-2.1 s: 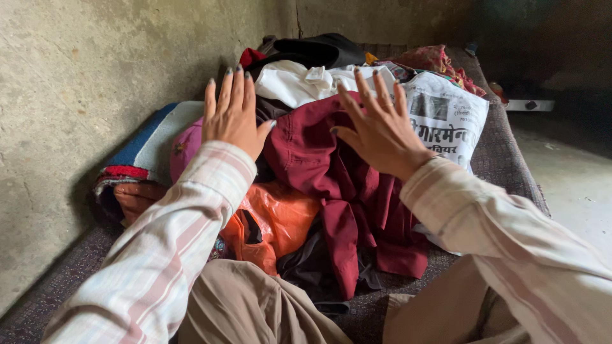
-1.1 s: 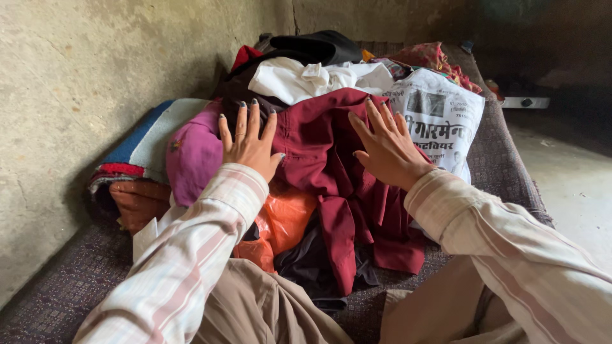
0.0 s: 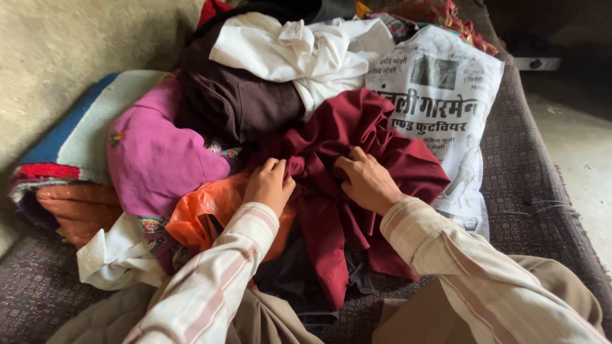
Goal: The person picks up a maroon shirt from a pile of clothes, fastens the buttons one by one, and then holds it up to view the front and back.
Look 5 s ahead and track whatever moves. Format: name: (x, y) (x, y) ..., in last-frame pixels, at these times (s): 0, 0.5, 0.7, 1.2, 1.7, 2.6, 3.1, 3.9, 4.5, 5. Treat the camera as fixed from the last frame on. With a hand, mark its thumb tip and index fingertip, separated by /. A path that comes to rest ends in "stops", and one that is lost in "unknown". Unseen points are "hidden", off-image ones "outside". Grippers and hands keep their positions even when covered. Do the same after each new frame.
maroon button-up shirt: (339, 182) (336, 204) (333, 206) (340, 218) (351, 84) (295, 233) (368, 213) (317, 246) (321, 252) (320, 251)
left hand: (290, 178)/(285, 164) (271, 197)/(251, 177) (236, 184)/(223, 167) (317, 238)/(253, 114) (261, 145)/(260, 136) (355, 282)/(316, 213) (425, 232)/(436, 204) (335, 277)/(323, 243) (301, 246)/(296, 266) (304, 254)/(310, 249)
right hand: (344, 186)/(336, 163) (363, 196)/(338, 170) (385, 180)/(375, 162) (335, 96)/outside unknown

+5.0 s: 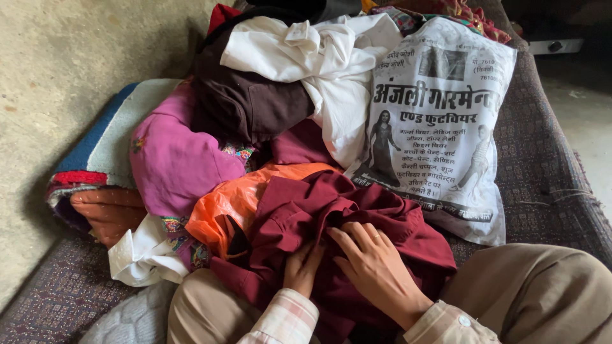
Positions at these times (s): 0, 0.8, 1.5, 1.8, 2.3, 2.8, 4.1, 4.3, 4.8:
left hand: (319, 247)/(325, 242) (324, 247)/(293, 231) (329, 247)/(323, 247) (332, 250)/(326, 246) (330, 252)/(326, 252) (340, 256)/(331, 260) (320, 241)/(315, 255) (332, 250)/(322, 252) (337, 259)/(331, 243)
right hand: (337, 261)/(334, 227) (383, 222)/(375, 217) (349, 246)/(348, 237) (346, 253)/(346, 239) (349, 248)/(347, 249) (339, 247)/(337, 246) (349, 257)/(342, 242) (388, 231)/(385, 216) (323, 244)/(332, 216)

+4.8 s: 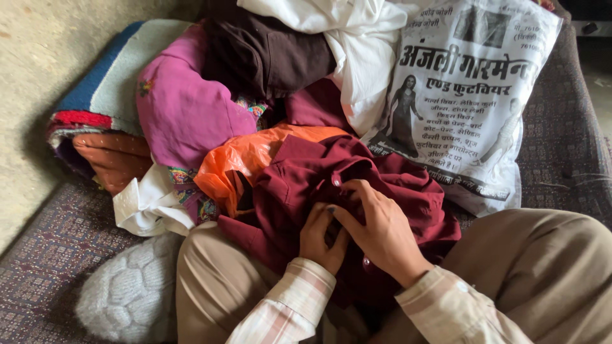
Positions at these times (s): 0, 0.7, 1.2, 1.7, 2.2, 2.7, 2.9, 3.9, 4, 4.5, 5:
maroon button-up shirt: (342, 208) (357, 199) (349, 202) (342, 204) (346, 198) (349, 204) (349, 206) (350, 200) (351, 202) (350, 207) (349, 202)
left hand: (345, 229)/(340, 213) (385, 208)/(341, 169) (367, 189)/(347, 166) (344, 227)/(325, 199) (335, 205)/(325, 182) (325, 210)/(319, 184) (324, 211)/(314, 197) (328, 193)/(326, 191) (329, 194)/(326, 193) (327, 199)/(324, 201) (331, 203)/(328, 202)
right hand: (335, 212)/(345, 184) (403, 105)/(403, 117) (369, 149)/(377, 146) (355, 198)/(358, 172) (348, 213)/(353, 212) (355, 221)/(357, 212) (355, 212)/(360, 203) (341, 199)/(345, 178) (337, 200)/(342, 182) (346, 204)/(347, 196) (342, 210)/(342, 194)

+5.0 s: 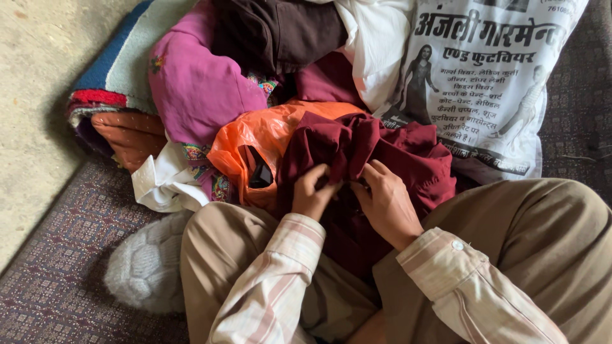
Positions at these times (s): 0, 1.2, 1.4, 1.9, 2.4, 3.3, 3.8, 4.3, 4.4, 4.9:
maroon button-up shirt: (358, 177) (357, 177) (355, 178) (359, 176) (356, 176) (358, 174) (366, 134) (338, 165) (336, 149) (350, 147)
left hand: (340, 178)/(337, 177) (338, 174)/(340, 179) (332, 166)/(333, 168) (332, 169)/(332, 171) (341, 174)/(335, 172) (302, 164)/(303, 163) (235, 32)/(242, 43) (285, 67)/(275, 66) (260, 38)/(244, 25) (344, 117)/(327, 117)
right hand: (350, 185)/(350, 168) (348, 171)/(349, 174) (352, 168)/(347, 171) (351, 172)/(346, 177) (349, 173)/(348, 184) (331, 188)/(338, 209) (504, 20)/(488, 26) (416, 68)/(412, 61) (445, 53)/(435, 52) (356, 111)/(358, 116)

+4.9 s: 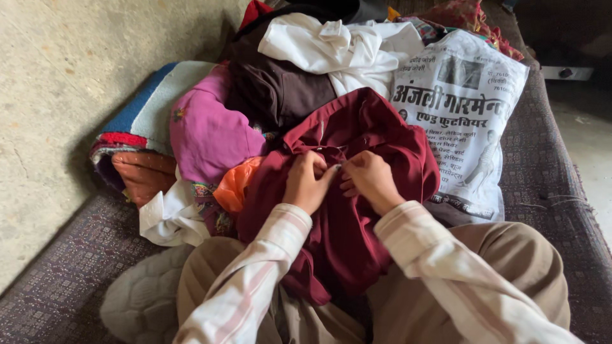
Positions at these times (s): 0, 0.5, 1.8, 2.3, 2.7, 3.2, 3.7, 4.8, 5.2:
left hand: (335, 167)/(321, 166) (319, 189)/(315, 196) (330, 207)/(317, 208) (326, 211)/(317, 208) (326, 211)/(325, 208) (286, 191)/(285, 186) (328, 211)/(323, 205) (328, 211)/(322, 207) (323, 211)/(316, 202)
right hand: (345, 162)/(346, 166) (333, 214)/(326, 209) (343, 205)/(338, 206) (334, 209)/(342, 208) (341, 205)/(340, 207) (398, 162)/(395, 164) (346, 202)/(353, 193) (340, 205)/(343, 203) (341, 203)/(340, 208)

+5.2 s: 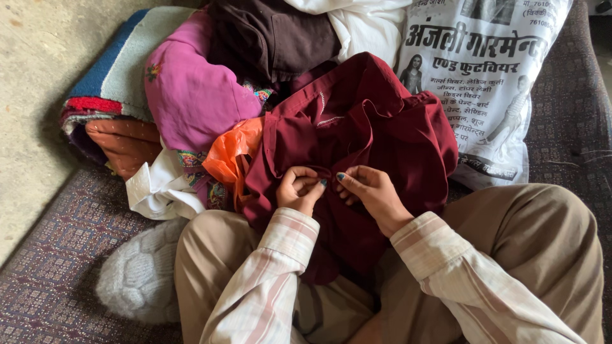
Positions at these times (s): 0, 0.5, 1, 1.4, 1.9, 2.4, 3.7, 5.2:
left hand: (324, 183)/(315, 174) (324, 183)/(315, 175) (329, 180)/(324, 180) (333, 182)/(328, 184) (330, 186)/(329, 186) (299, 168)/(289, 173) (294, 159)/(292, 158) (326, 174)/(323, 170)
right hand: (343, 176)/(342, 181) (339, 186)/(344, 183) (344, 179)/(347, 170) (342, 182)/(346, 173) (346, 187)/(345, 188) (397, 141)/(398, 141) (374, 156)/(370, 144) (344, 172)/(346, 171)

